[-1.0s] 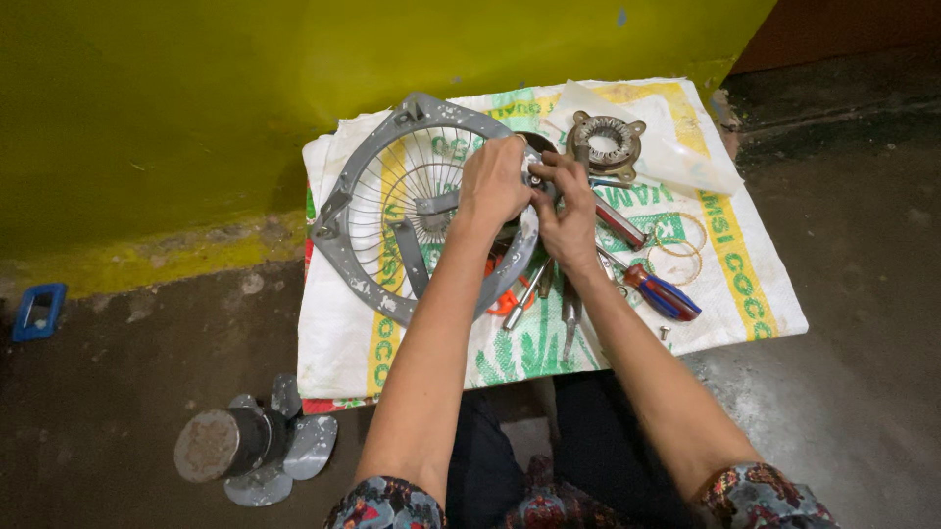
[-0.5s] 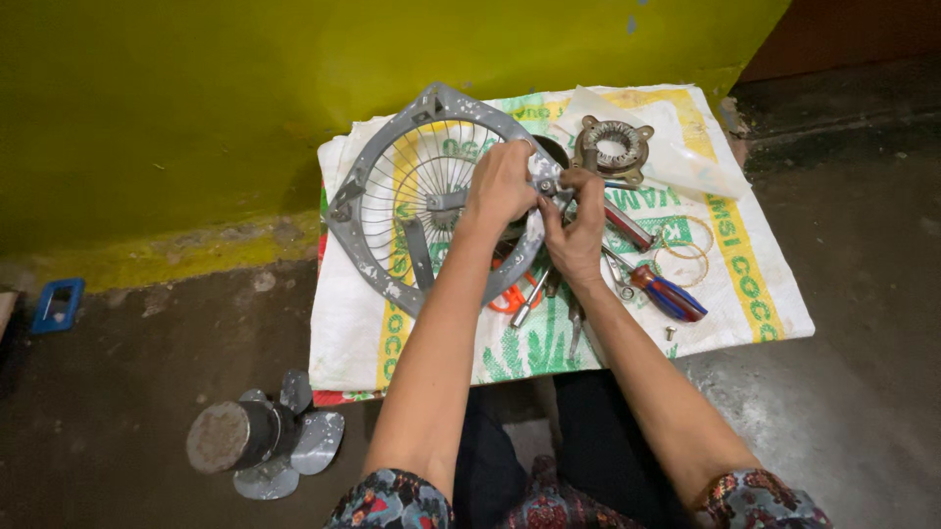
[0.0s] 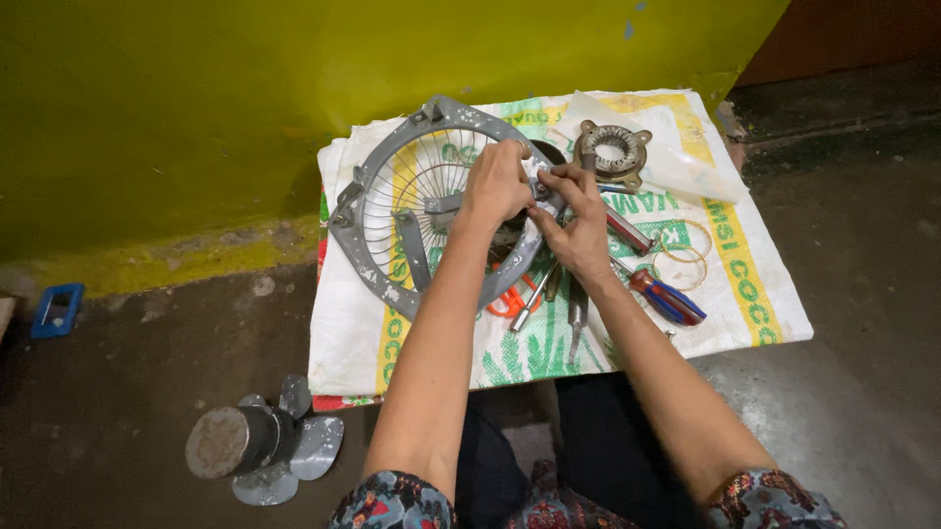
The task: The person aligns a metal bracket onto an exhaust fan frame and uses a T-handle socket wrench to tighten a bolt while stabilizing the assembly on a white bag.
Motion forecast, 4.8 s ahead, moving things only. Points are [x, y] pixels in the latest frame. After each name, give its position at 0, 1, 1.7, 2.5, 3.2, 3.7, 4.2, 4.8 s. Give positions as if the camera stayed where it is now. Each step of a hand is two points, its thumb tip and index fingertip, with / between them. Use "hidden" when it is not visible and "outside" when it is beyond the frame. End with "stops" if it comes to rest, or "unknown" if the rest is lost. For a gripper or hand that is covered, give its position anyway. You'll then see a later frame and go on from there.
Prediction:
gray bent metal bracket: [453, 203] [477, 185] [478, 168] [479, 183] [483, 186] [482, 184] [490, 184] [483, 201]
left hand: [528, 193]/[526, 153] [510, 197]/[488, 194] [511, 176]/[519, 161] [517, 174]/[524, 177] [512, 175]/[526, 178] [508, 175]/[521, 187] [524, 181]/[531, 178] [516, 184]/[522, 184]
right hand: [532, 214]/[543, 175] [534, 199]/[540, 179] [540, 193]/[537, 182] [542, 197]/[544, 182] [541, 198]/[551, 194] [555, 202]/[557, 189] [533, 182]/[550, 204] [537, 200]/[549, 193]

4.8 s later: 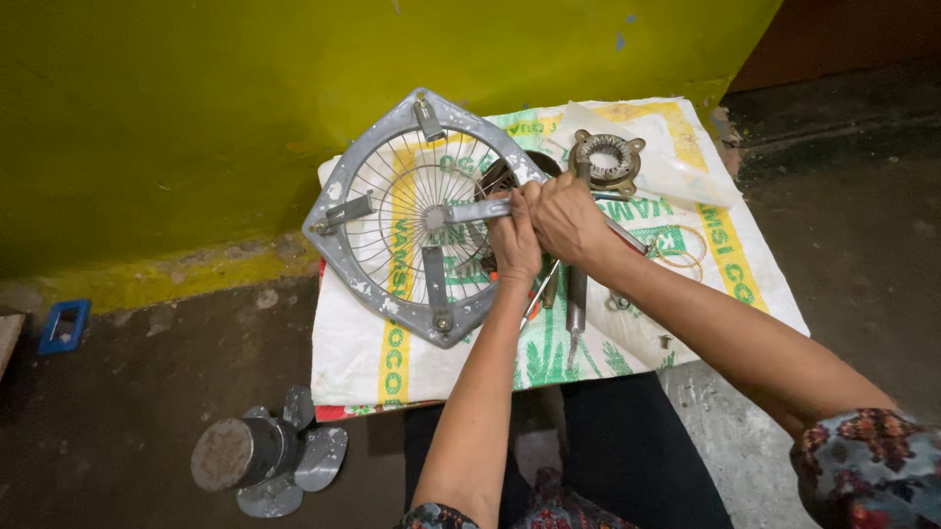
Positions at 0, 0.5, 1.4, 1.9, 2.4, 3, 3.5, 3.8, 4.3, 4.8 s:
gray bent metal bracket: [484, 210] [489, 189] stops

